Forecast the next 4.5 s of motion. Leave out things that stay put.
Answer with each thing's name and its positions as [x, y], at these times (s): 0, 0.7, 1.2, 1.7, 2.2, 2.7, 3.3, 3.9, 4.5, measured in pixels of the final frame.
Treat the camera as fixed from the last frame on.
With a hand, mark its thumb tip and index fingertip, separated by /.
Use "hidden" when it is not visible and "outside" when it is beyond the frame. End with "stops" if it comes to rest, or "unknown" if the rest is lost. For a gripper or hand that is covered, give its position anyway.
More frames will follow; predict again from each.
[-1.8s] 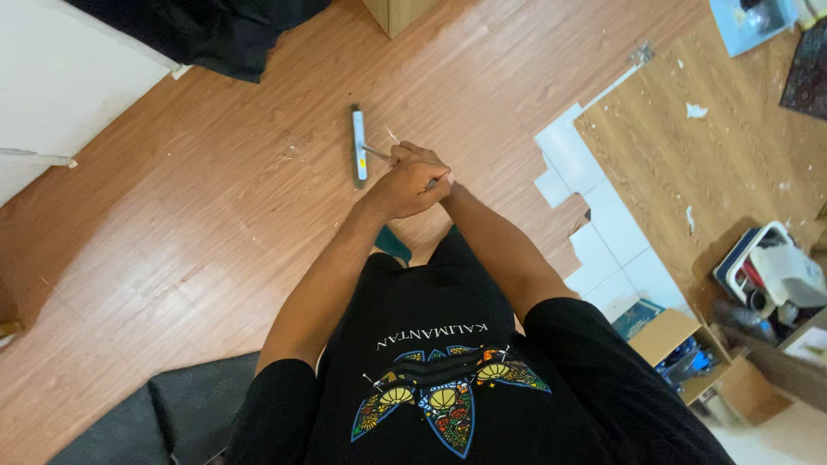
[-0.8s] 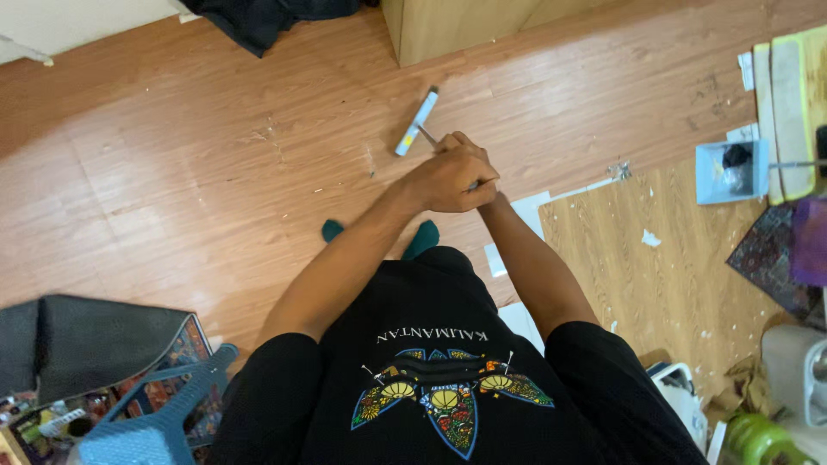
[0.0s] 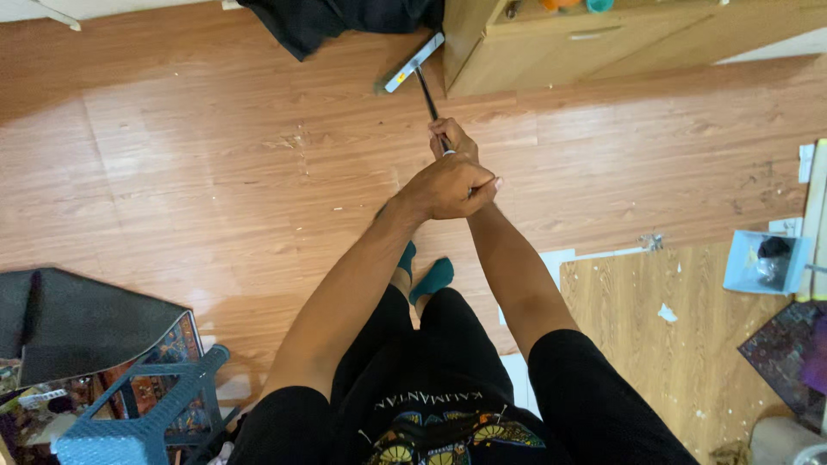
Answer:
broom with light blue head: [415, 65] [424, 126] [473, 136] [586, 194] [562, 218] [529, 276] [551, 287] [610, 313] [689, 291]
left hand: [493, 188]/[466, 198] [525, 270]/[498, 276] [614, 257]/[591, 263] [714, 267]/[687, 276] [633, 257]/[617, 272] [656, 322]/[635, 322] [639, 332]/[614, 333] [783, 340]/[749, 339] [751, 353]/[726, 351]
right hand: [432, 135]/[435, 132] [440, 190]/[445, 187] [513, 196]/[521, 196] [638, 225]/[606, 234] [534, 243]/[528, 234] [529, 270]/[525, 256] [549, 285]/[542, 276] [598, 291]/[590, 282] [640, 304]/[636, 292]

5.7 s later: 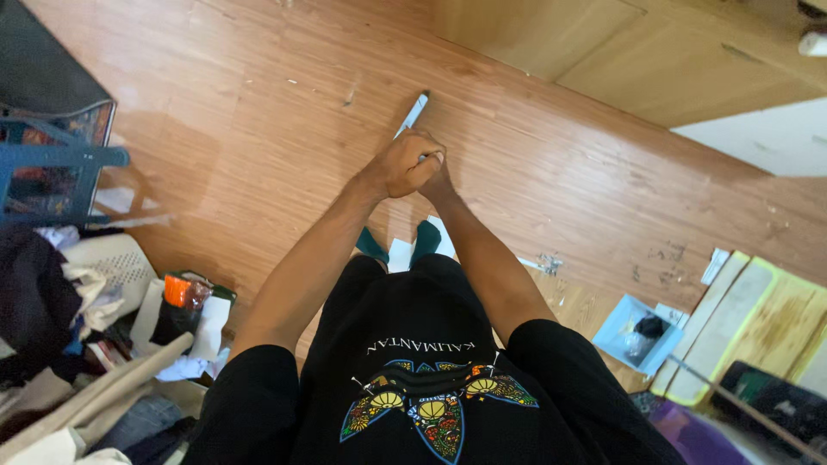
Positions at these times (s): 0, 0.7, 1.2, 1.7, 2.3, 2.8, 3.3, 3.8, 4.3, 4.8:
broom with light blue head: [412, 118] [486, 199] [356, 116] [259, 33] [396, 57] outside outside [291, 61] outside outside
left hand: [437, 164]/[427, 168] [394, 147]/[387, 166] [293, 90]/[296, 108] [182, 25]/[185, 51] [297, 34]/[300, 56] outside outside [200, 35]/[197, 55] outside outside
right hand: [405, 163]/[409, 158] [428, 184]/[430, 173] [328, 116]/[325, 99] [263, 78]/[261, 70] [344, 78]/[339, 72] outside outside [249, 72]/[240, 66] outside outside

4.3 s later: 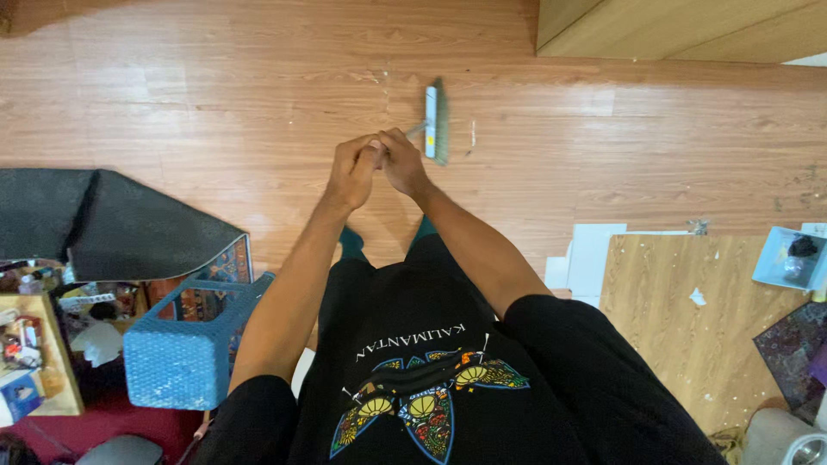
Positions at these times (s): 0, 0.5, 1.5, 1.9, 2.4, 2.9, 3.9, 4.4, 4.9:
broom with light blue head: [430, 123] [301, 110] [369, 161] [192, 114] [216, 182] [383, 208] [46, 119] [257, 199] [175, 157]
left hand: [377, 144]/[383, 162] [278, 175]/[285, 186] [314, 170]/[327, 175] [185, 167]/[197, 164] [152, 249]/[157, 257] [292, 182]/[293, 197] outside [171, 193]/[169, 208] [73, 163]/[85, 177]
right hand: [379, 146]/[374, 137] [297, 174]/[291, 176] [337, 174]/[333, 165] [223, 168]/[219, 157] [216, 236]/[216, 221] [323, 197]/[338, 191] [114, 170]/[120, 154] [240, 202]/[252, 189] [155, 170]/[159, 159]

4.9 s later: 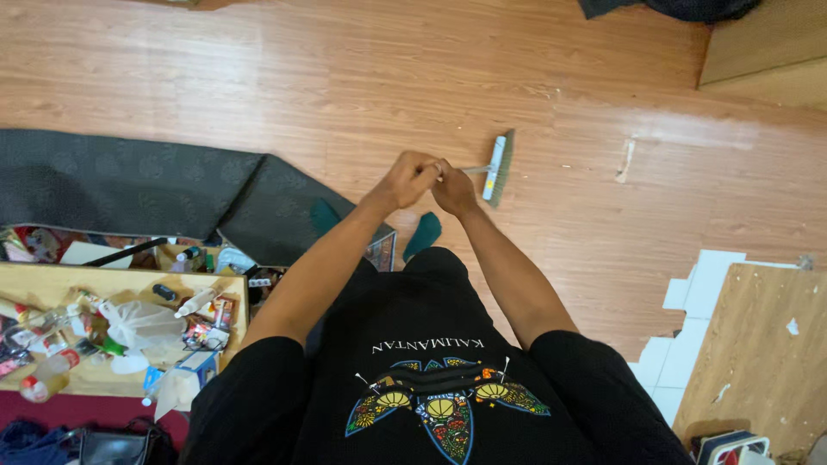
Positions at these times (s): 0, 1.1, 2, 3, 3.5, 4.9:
broom with light blue head: [494, 168] [406, 142] [294, 103] [294, 72] [247, 62] [193, 76]
left hand: [434, 168]/[431, 182] [394, 193]/[384, 194] [233, 124]/[238, 136] [234, 99]/[235, 114] [185, 86]/[181, 112] [104, 91]/[115, 114]
right hand: [430, 176]/[432, 165] [397, 189]/[396, 178] [258, 138]/[260, 137] [300, 127]/[305, 128] [225, 108]/[230, 104] [181, 118]/[188, 108]

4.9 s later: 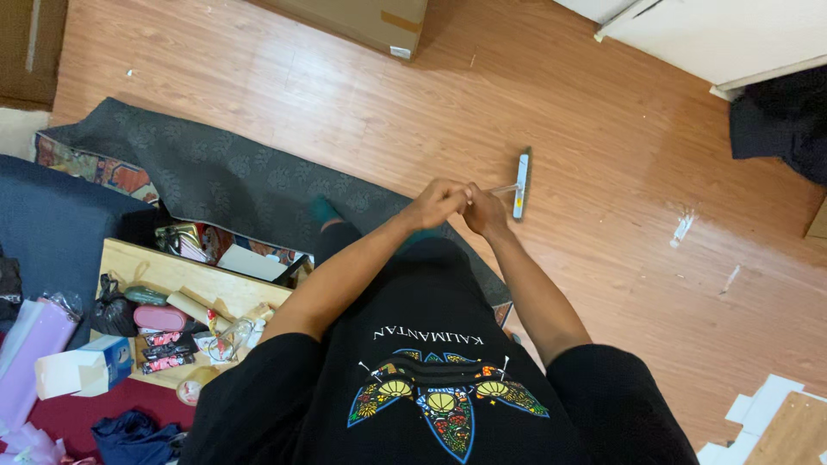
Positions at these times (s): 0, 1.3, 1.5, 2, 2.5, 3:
broom with light blue head: [519, 186] [353, 113] [384, 122] [282, 39] [244, 11] [411, 97]
left hand: [467, 193]/[461, 209] [293, 142]/[281, 162] [314, 130]/[312, 151] [244, 54]/[244, 73] [237, 83]/[226, 111] [317, 105]/[311, 128]
right hand: [459, 200]/[466, 192] [329, 165]/[334, 152] [342, 159]/[343, 150] [264, 97]/[267, 90] [266, 114]/[272, 103] [346, 140]/[354, 130]

